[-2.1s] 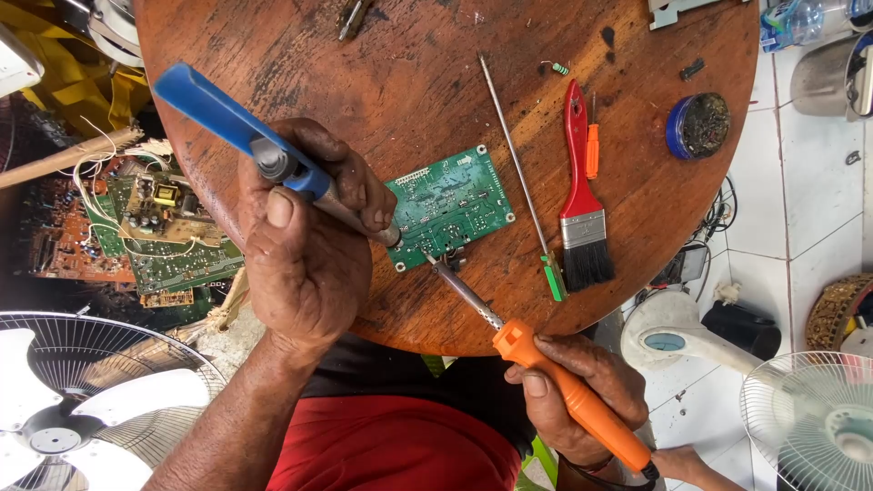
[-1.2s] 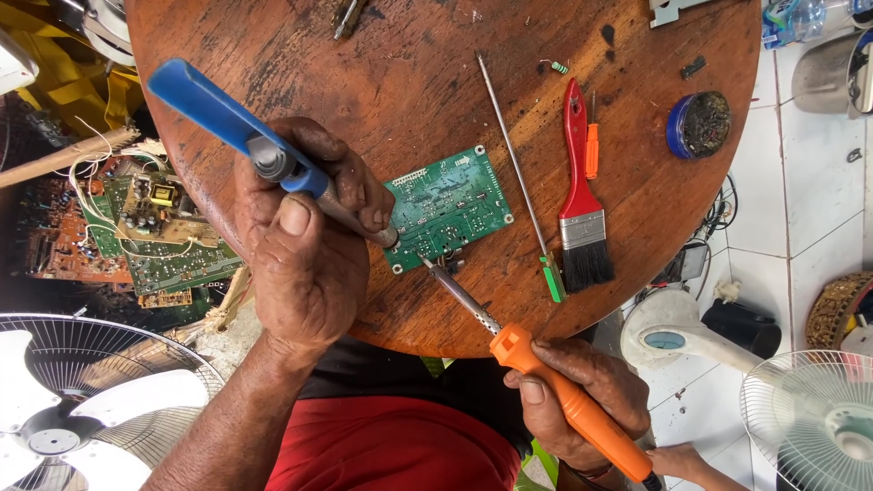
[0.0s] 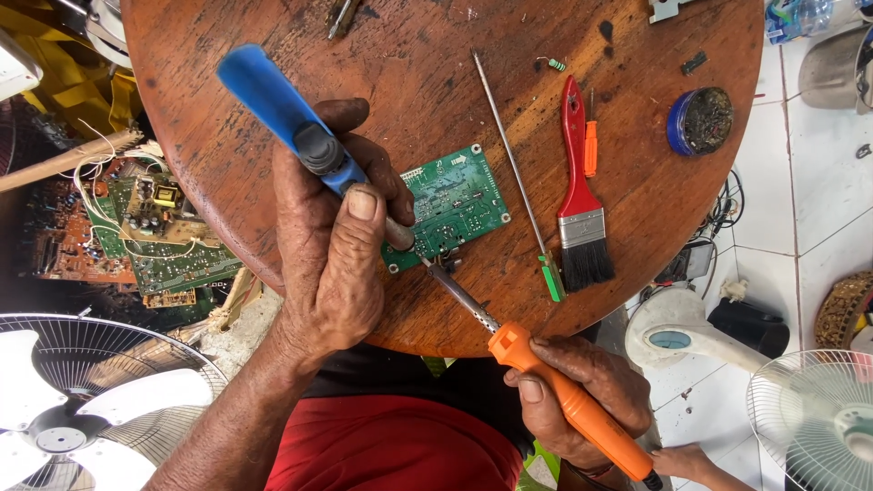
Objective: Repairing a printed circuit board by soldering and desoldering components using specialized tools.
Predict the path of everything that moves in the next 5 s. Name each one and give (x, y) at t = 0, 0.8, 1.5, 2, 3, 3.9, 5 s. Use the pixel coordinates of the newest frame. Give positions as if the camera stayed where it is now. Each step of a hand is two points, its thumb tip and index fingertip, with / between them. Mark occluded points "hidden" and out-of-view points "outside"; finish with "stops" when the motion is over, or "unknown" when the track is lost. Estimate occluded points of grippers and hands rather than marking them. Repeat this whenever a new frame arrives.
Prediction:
orange soldering iron: (525, 356) (547, 365) (557, 369) (564, 258) (498, 225) (564, 257) (512, 339)
blue and silver desoldering pump: (322, 153) (118, 225) (255, 201) (369, 255) (316, 219) (150, 199) (357, 145)
small green circuit board: (445, 206) (445, 206) (445, 206) (441, 210) (400, 240) (461, 258) (452, 288)
left hand: (362, 188)/(357, 117) outside/(218, 241) (329, 307)/(190, 160) (370, 264)/(383, 227) (359, 260)/(342, 229) (49, 163)/(78, 121) (400, 323)/(400, 287)
right hand: (529, 376)/(542, 344) (555, 387)/(569, 355) (566, 405)/(577, 368) (516, 290)/(548, 281) (458, 265)/(484, 247) (514, 287)/(548, 275) (480, 348)/(484, 362)

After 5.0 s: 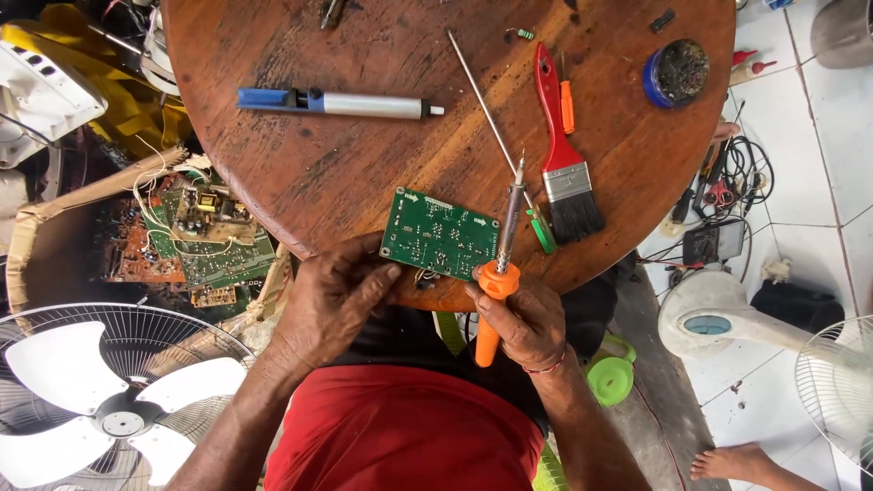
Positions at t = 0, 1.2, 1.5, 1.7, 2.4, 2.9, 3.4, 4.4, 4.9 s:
orange soldering iron: (498, 280) (567, 194) (564, 193) (560, 189) (562, 190) (558, 200) (520, 199) (529, 229) (562, 196)
small green circuit board: (439, 236) (454, 231) (461, 230) (466, 237) (440, 192) (440, 192) (440, 192) (459, 228) (489, 231)
yellow and black handled screwdriver: (333, 12) (333, 12) (333, 12) (333, 12) (333, 12) outside (237, 21) (184, 375) (183, 275)
left hand: (396, 272)/(397, 243) (403, 262)/(405, 241) (432, 261)/(425, 240) (431, 276)/(426, 250) (398, 225)/(383, 207) outside (189, 39)/(162, 0) (155, 368)/(101, 367) (104, 285)/(68, 274)
right hand: (471, 293)/(470, 299) (527, 218)/(550, 199) (524, 218)/(547, 195) (521, 221)/(543, 192) (520, 222)/(543, 193) (510, 232)/(543, 210) (477, 248)/(503, 216) (501, 264)/(517, 245) (560, 238)/(576, 213)

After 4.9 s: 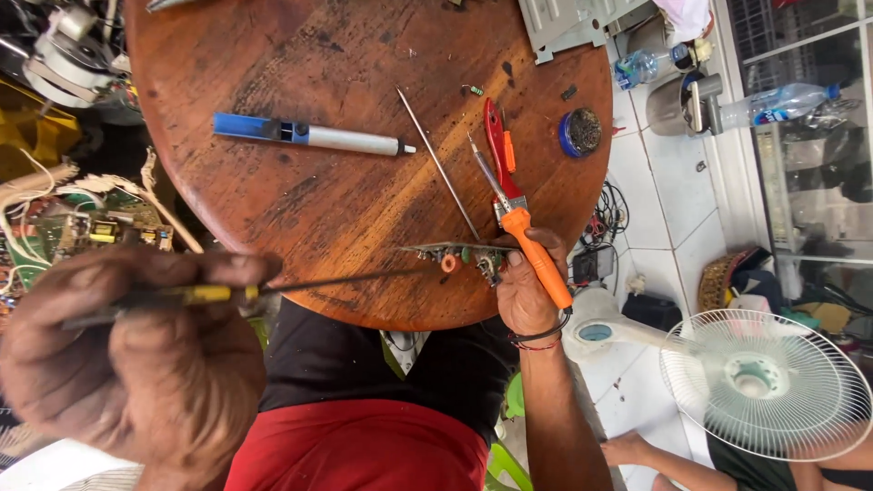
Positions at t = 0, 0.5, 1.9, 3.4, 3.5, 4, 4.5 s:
orange soldering iron: (517, 224) (520, 223) (506, 233) (467, 226) (470, 226) (517, 310) (499, 361)
small green circuit board: (461, 254) (468, 260) (445, 259) (407, 242) (409, 240) (428, 233) (428, 233)
yellow and black handled screwdriver: (259, 291) (271, 310) (260, 267) (293, 328) (305, 331) (326, 332) (329, 335)
left hand: (164, 305)/(114, 296) (96, 329)/(170, 305) (168, 274)/(164, 266) (241, 380)/(271, 334) (252, 389)/(288, 339) (263, 400)/(302, 343) (269, 409)/(306, 346)
right hand: (517, 259)/(528, 238) (519, 258)/(531, 236) (499, 263)/(512, 249) (463, 262)/(463, 243) (462, 261)/(464, 243) (515, 371)/(520, 323) (510, 393)/(514, 366)

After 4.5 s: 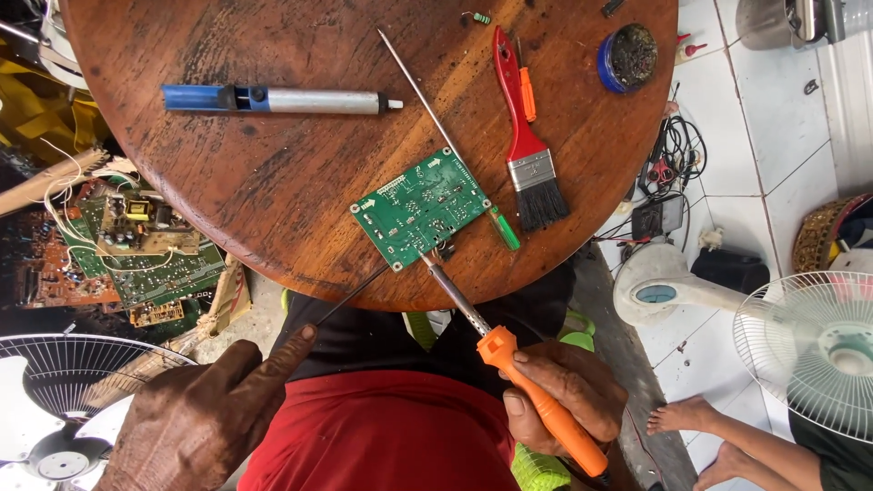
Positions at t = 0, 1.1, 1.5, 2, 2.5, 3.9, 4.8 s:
orange soldering iron: (505, 355) (507, 333) (511, 336) (513, 335) (513, 331) (509, 332) (486, 346)
left hand: (270, 393)/(301, 332) (264, 399)/(307, 334) (254, 393)/(304, 331) (273, 393)/(304, 331) (277, 390)/(305, 328) (269, 393)/(305, 330) (253, 387)/(302, 326)
right hand: (515, 393)/(522, 360) (526, 359)/(520, 324) (527, 367)/(527, 332) (527, 366)/(528, 331) (529, 360)/(527, 327) (527, 364)/(528, 329) (493, 385)/(495, 347)

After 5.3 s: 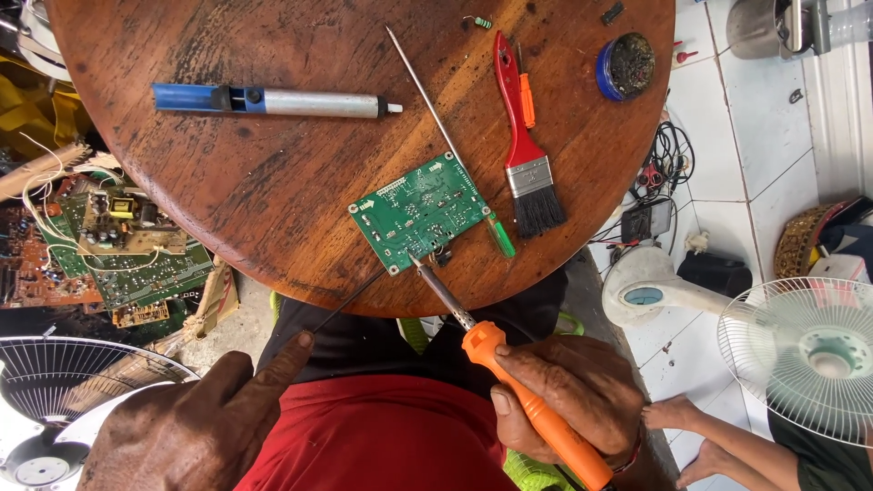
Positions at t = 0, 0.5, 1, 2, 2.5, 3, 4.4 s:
orange soldering iron: (491, 351) (489, 347) (497, 348) (506, 346) (508, 338) (511, 337) (485, 353)
left hand: (269, 393)/(298, 333) (259, 393)/(294, 331) (263, 400)/(297, 332) (248, 396)/(295, 331) (261, 396)/(298, 331) (251, 402)/(294, 332) (252, 397)/(297, 331)
right hand: (502, 391)/(507, 349) (504, 385)/(505, 346) (515, 382)/(518, 347) (522, 383)/(530, 341) (524, 371)/(524, 334) (526, 366)/(525, 331) (492, 391)/(497, 352)

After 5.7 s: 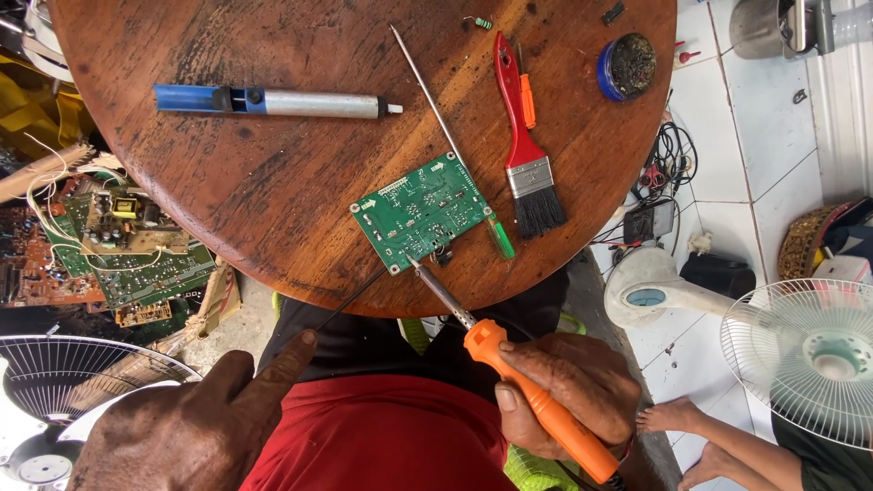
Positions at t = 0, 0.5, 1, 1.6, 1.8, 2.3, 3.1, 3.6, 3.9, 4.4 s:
orange soldering iron: (494, 349) (529, 282) (463, 198) (510, 183) (509, 195) (476, 214) (475, 226) (505, 220) (470, 238) (466, 232)
small green circuit board: (420, 213) (420, 213) (423, 189) (468, 178) (467, 186) (443, 222) (410, 229) (429, 265) (413, 265) (416, 268)
yellow and black handled screwdriver: (316, 329) (313, 318) (315, 287) (322, 288) (303, 281) (392, 141) (275, 101) (333, 144) (366, 156) (366, 158)
left hand: (240, 410)/(296, 329) (271, 403)/(301, 321) (249, 347)/(287, 290) (256, 374)/(294, 280) (345, 345)/(340, 334) (434, 226)/(397, 244) (380, 189)/(328, 202) (368, 226)/(356, 223) (392, 207)/(382, 193) (379, 212)/(373, 200)
right hand: (508, 382)/(513, 347) (501, 323)/(527, 302) (465, 233)/(461, 217) (496, 224)/(512, 200) (498, 241)/(509, 212) (466, 245)/(475, 230) (458, 263)/(480, 246) (486, 265)/(521, 233) (456, 282)/(480, 259) (457, 274)/(477, 251)

